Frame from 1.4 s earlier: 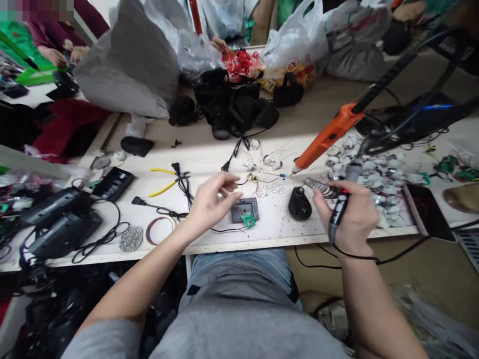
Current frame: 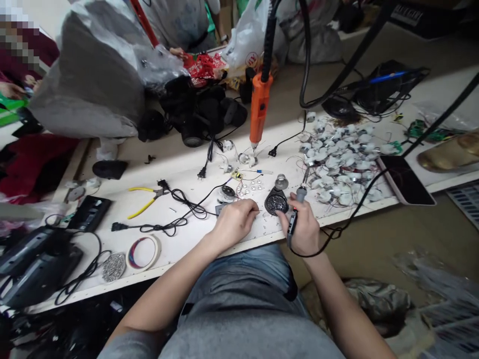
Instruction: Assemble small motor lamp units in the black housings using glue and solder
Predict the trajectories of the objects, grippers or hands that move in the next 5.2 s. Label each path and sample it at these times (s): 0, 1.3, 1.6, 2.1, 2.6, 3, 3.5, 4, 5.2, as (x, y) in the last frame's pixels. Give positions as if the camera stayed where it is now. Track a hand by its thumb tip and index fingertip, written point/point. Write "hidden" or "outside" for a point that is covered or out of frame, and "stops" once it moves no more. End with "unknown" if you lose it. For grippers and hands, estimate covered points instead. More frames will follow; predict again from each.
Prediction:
soldering iron: (296, 209) (317, 262) (315, 261) (312, 261) (310, 262) (312, 264) (309, 262) (309, 264) (241, 236)
left hand: (253, 212)/(256, 213) (266, 206)/(267, 209) (264, 207)/(268, 210) (266, 206)/(268, 209) (266, 206)/(268, 209) (267, 206)/(268, 209) (266, 206)/(268, 209) (266, 206)/(268, 210) (211, 231)/(209, 233)
right hand: (280, 211)/(287, 203) (305, 248)/(298, 234) (300, 247)/(294, 233) (297, 246)/(292, 230) (295, 245)/(288, 234) (297, 247)/(290, 235) (295, 245)/(288, 233) (294, 245)/(287, 237) (228, 231)/(222, 219)

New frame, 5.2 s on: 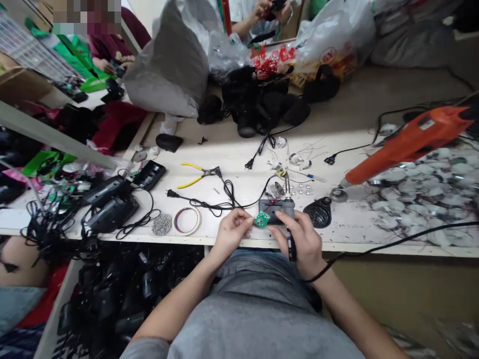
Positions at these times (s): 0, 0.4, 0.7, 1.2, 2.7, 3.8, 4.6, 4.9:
soldering iron: (290, 231) (279, 230) (280, 230) (276, 227) (279, 231) (310, 276) (354, 289) (423, 272)
left hand: (258, 218)/(249, 220) (265, 223)/(259, 225) (265, 227)/(258, 227) (263, 223)/(257, 225) stops
right hand: (273, 224)/(274, 210) (269, 226)/(267, 211) (271, 230)/(267, 216) (271, 227)/(261, 215) (270, 226)/(264, 214) (299, 265)/(286, 252) (341, 279)/(329, 256) (381, 250)/(372, 225)

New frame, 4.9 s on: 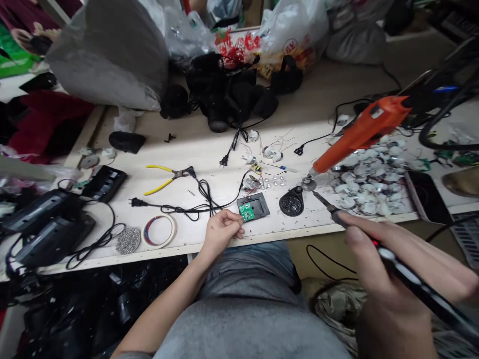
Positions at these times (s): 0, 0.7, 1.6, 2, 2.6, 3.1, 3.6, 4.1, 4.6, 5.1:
orange electric screwdriver: (363, 132) (363, 132) (363, 132) (354, 91) (364, 133) (364, 133) (364, 133) (364, 133) (364, 133) (336, 125)
soldering iron: (382, 251) (391, 225) (377, 244) (389, 229) (373, 177) (369, 178) (358, 177) stops
black soldering iron stand with coil: (292, 202) (292, 202) (305, 213) (309, 211) (313, 182) stops
small green circuit board: (247, 211) (244, 212) (252, 212) (252, 212) (252, 212) (252, 212) (252, 212) (240, 232) (245, 249) (245, 249)
round black lens disc: hidden hidden hidden hidden hidden hidden (258, 179) (263, 197) (255, 207) (255, 208)
small motor with white LED plate: (251, 182) (251, 182) (251, 182) (251, 182) (251, 182) (251, 182) (251, 181) (254, 199) (248, 208) (251, 210)
left hand: (245, 221)/(239, 222) (240, 223)/(237, 223) (296, 174)/(293, 147) (334, 121)/(323, 121) (275, 150)/(266, 123) (244, 193)/(241, 174) (248, 225)/(247, 205) (229, 234)/(239, 219) (254, 225)/(248, 194) (262, 218)/(254, 197)
right hand: (347, 235)/(339, 213) (354, 204)/(343, 204) (332, 212)/(325, 209) (335, 208)/(326, 207) (336, 168)/(328, 167) (332, 176)/(348, 169) (258, 187)/(244, 169) (260, 203)/(245, 185) (262, 215)/(247, 195) (300, 138)/(318, 121)

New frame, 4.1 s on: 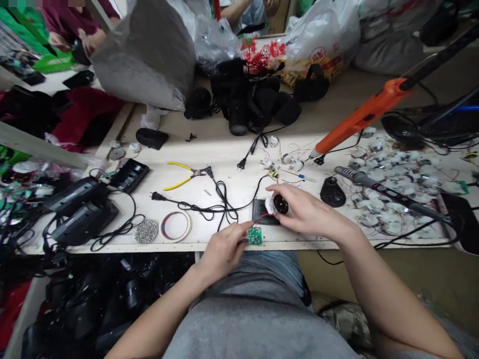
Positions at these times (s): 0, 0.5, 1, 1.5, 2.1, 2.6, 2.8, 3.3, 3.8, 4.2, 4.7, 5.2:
orange electric screwdriver: (361, 117) (361, 117) (366, 138) (364, 153) hidden (325, 203) (318, 202) hidden hidden hidden hidden (396, 216)
small green circuit board: (254, 235) (263, 254) stops
black rectangular housing: (263, 211) (262, 215) (270, 214) (272, 213) (273, 212) (275, 213) (274, 213) (274, 212) (273, 212) (273, 213) (273, 213) (268, 212)
round black lens disc: (281, 203) (271, 213) (270, 214) (270, 213) (272, 214) (271, 214) (271, 213) (270, 214) (270, 213) (270, 213) (270, 213) (237, 209)
small motor with white LED plate: (272, 204) (265, 213) (266, 215) (264, 214) (264, 215) (265, 215) (265, 215) (264, 215) (264, 215) (265, 214) (264, 215) (267, 212)
left hand: (243, 237)/(253, 223) (268, 230)/(265, 199) (277, 224)/(270, 203) (277, 230)/(270, 202) (275, 222)/(271, 206) (276, 223)/(272, 206) (276, 223)/(271, 206) (274, 223)/(272, 207) (278, 228)/(273, 205) (281, 226)/(272, 197) (279, 222)/(273, 205) (249, 217)/(239, 199)
right hand: (277, 210)/(264, 190) (278, 221)/(265, 200) (326, 148)/(347, 132) unknown

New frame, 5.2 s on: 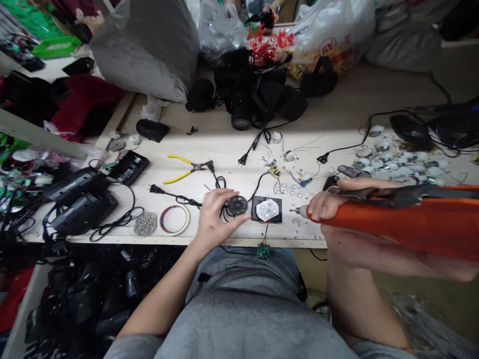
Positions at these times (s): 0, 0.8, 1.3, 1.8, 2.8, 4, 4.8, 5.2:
orange electric screwdriver: (408, 219) (396, 215) (370, 215) (376, 209) (391, 195) (376, 197) (384, 198) (389, 199)
small green circuit board: (263, 251) (263, 251) (263, 251) (263, 251) (263, 251) (273, 245) (279, 247) (276, 249)
round black lens disc: (237, 205) (206, 221) (199, 211) stops
small motor with white LED plate: (267, 209) (267, 209) (267, 209) (270, 209) (269, 208) (268, 205) (299, 213) (300, 215)
left hand: (249, 214)/(239, 195) (211, 223)/(202, 211) (206, 215)/(197, 201) (268, 221)/(265, 210) (279, 220)/(270, 205) (275, 213)/(263, 199) (312, 224)/(307, 200) (316, 229)/(311, 198)
right hand: outside/(375, 186) (432, 238)/(357, 198) (425, 241)/(347, 195) unknown

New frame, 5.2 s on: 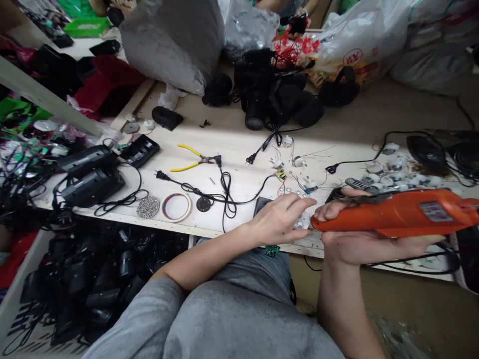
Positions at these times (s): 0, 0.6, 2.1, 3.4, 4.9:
orange electric screwdriver: (397, 213) (387, 213) (349, 207) (320, 213) (338, 218)
small green circuit board: (272, 249) (270, 252) (277, 225) (267, 230) (250, 238)
small motor with white LED plate: (301, 219) (300, 218) (268, 195) (261, 198) (266, 210)
left hand: (316, 235)/(315, 204) (312, 234)/(307, 202) (261, 192)/(264, 191) (253, 199)/(263, 193) (260, 207)/(261, 204)
right hand: (435, 230)/(341, 193) (434, 220)/(338, 197) (355, 220)/(315, 193) (276, 208)/(291, 199) (292, 210)/(309, 202)

